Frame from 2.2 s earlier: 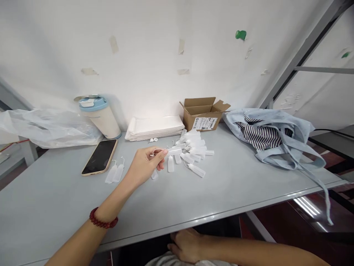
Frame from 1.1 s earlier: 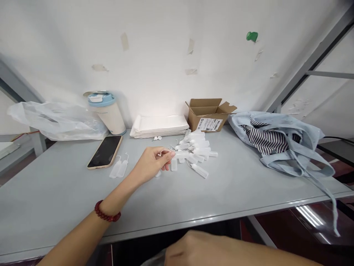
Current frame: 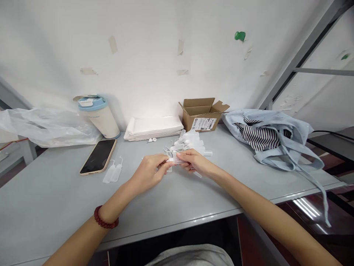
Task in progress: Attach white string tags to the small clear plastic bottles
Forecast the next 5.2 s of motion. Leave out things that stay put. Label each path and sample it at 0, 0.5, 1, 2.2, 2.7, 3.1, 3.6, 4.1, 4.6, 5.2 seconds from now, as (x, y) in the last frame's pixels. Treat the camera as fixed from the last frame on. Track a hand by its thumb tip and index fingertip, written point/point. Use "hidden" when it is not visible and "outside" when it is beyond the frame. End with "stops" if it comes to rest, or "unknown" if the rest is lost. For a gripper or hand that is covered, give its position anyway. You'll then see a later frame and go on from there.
small clear plastic bottle with white tether: (178, 159) (188, 145) hidden hidden hidden hidden hidden hidden hidden hidden
small clear plastic bottle with white tether: (152, 176) (152, 176) (146, 170) (163, 164) (170, 152) (173, 151) (173, 151) (166, 156) (166, 156) (168, 153)
small white bottle cap: (150, 140) (150, 140) (150, 140) hidden hidden hidden (161, 149) (161, 156) (161, 156) (163, 153)
left hand: (173, 161)/(169, 171) (140, 142)/(140, 147) (118, 140)/(119, 144) (148, 145)/(154, 140) (151, 148)/(157, 143) (154, 149)/(154, 150) (165, 150)/(163, 148) (165, 151)/(162, 160) (166, 150)/(156, 165) (165, 149)/(163, 158)
right hand: (175, 152)/(186, 162) (186, 145)/(184, 141) (140, 169)/(144, 169) (162, 162)/(161, 161) (167, 145)/(165, 146) (170, 143)/(170, 146) (169, 151)/(167, 146) (168, 157)/(159, 155) (165, 158)/(161, 152) (166, 156)/(165, 149)

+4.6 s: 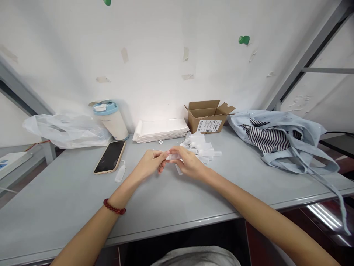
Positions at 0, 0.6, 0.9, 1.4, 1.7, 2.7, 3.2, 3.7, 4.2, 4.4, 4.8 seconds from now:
left hand: (173, 151)/(164, 166) (172, 151)/(170, 159) (173, 153)/(169, 163) (173, 152)/(171, 161) (174, 155)/(172, 161) (173, 155)/(173, 157) (172, 153)/(167, 163) (173, 154)/(172, 157) (171, 149)/(168, 162) (171, 151)/(164, 165) (170, 155)/(165, 166)
right hand: (172, 159)/(168, 153) (173, 157)/(172, 151) (173, 157)/(170, 153) (172, 158)/(171, 155) (172, 158)/(171, 152) (171, 158)/(171, 150) (171, 159)/(170, 153) (173, 150)/(175, 157) (172, 157)/(170, 153) (171, 157)/(178, 161) (170, 152)/(179, 167)

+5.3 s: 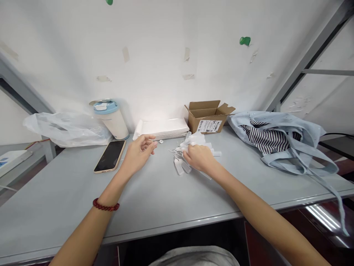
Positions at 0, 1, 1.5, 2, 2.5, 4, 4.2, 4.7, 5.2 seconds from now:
small clear plastic bottle with white tether: (119, 175) (117, 180) (149, 168) (182, 155) (190, 147) (185, 156) (185, 158) (187, 159) (184, 161)
small white bottle cap: (161, 141) (161, 141) (161, 141) (161, 141) (160, 142) (178, 147) (178, 149) (181, 153) (177, 156)
left hand: (158, 142)/(156, 139) (123, 131)/(124, 130) (132, 135)/(132, 134) (152, 144)/(154, 142) (159, 148)/(164, 142) (177, 147)/(178, 143) (178, 148)/(178, 143) (182, 154)/(182, 151) (175, 158)/(178, 153)
right hand: (186, 150)/(191, 156) (112, 182)/(121, 170) (128, 176)/(127, 171) (177, 154)/(176, 154) (184, 144)/(182, 145) (181, 149)/(183, 161) (179, 153)/(182, 162) (182, 153)/(183, 162) (178, 153)/(181, 164)

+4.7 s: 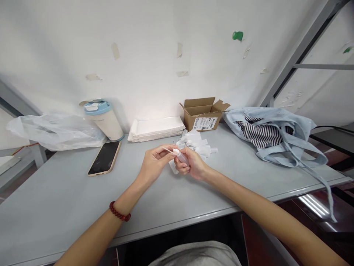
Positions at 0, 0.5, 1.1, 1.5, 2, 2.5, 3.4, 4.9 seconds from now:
small white bottle cap: (176, 152) (173, 156) (175, 160) (177, 160) (178, 161) (177, 159) (172, 155) (174, 156)
left hand: (177, 153)/(178, 150) (171, 157)/(174, 152) (176, 158)/(178, 160) (177, 160)/(180, 160) (179, 162)/(182, 162) (179, 160)/(180, 160) (174, 158)/(173, 155) (173, 156)/(170, 168)
right hand: (178, 152)/(179, 161) (174, 152)/(177, 163) (175, 153)/(182, 164) (176, 145)/(179, 162) (176, 145)/(182, 163) (177, 143)/(179, 161) (177, 147)/(184, 158) (175, 151)/(184, 161)

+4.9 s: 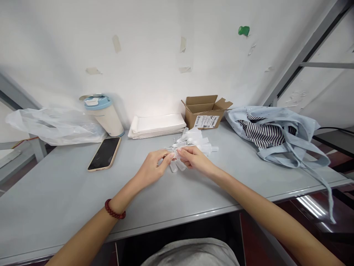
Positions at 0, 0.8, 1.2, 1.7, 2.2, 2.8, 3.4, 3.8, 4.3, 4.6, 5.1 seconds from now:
small clear plastic bottle with white tether: (178, 154) (176, 153) (177, 152) (183, 149) (181, 152) (182, 153) (181, 157) stops
small white bottle cap: (174, 154) (172, 153) (174, 152) (180, 147) (179, 151) (180, 153) (179, 157) (179, 159) (179, 157) (179, 156) (180, 159)
left hand: (174, 153)/(171, 166) (170, 146)/(171, 152) (171, 147)/(172, 151) (168, 145)/(167, 144) (173, 151)/(173, 153) (173, 152)/(173, 154) (173, 158)/(175, 161) (174, 160)/(177, 163) (175, 158)/(176, 159) (174, 157)/(175, 157) (177, 159)/(178, 164)
right hand: (176, 148)/(185, 159) (178, 148)/(175, 156) (175, 154)/(173, 151) (181, 143)/(183, 152) (179, 147)/(185, 157) (178, 149)/(184, 158) (176, 154)/(181, 162) (176, 156)/(182, 163) (176, 151)/(185, 161) (176, 149)/(186, 160) (177, 151)/(186, 163)

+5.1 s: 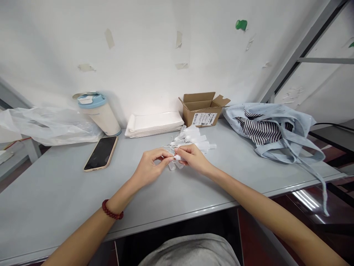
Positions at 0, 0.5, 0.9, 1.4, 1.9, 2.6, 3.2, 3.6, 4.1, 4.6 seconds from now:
small clear plastic bottle with white tether: (179, 157) (178, 155) (172, 151) (152, 145) (153, 140) stops
small clear plastic bottle with white tether: (172, 166) (172, 166) (172, 166) (172, 166) (172, 166) (178, 171) (166, 194) stops
small clear plastic bottle with white tether: (179, 164) (179, 164) (179, 164) hidden hidden (179, 156) (175, 157) stops
small white bottle cap: (177, 157) (177, 155) (170, 151) (146, 146) (147, 140) stops
left hand: (174, 157)/(175, 162) (174, 156)/(175, 156) (167, 149)/(166, 152) (143, 146)/(143, 150) (151, 147)/(152, 145) (163, 145)/(164, 147) (161, 142)/(163, 147) (165, 147)/(166, 150) (166, 148)/(167, 152) (168, 150)/(167, 158)
right hand: (174, 149)/(184, 161) (175, 147)/(183, 159) (175, 145)/(175, 150) (167, 167)/(167, 162) (166, 171)/(166, 165) (174, 149)/(177, 149) (171, 157)/(175, 155) stops

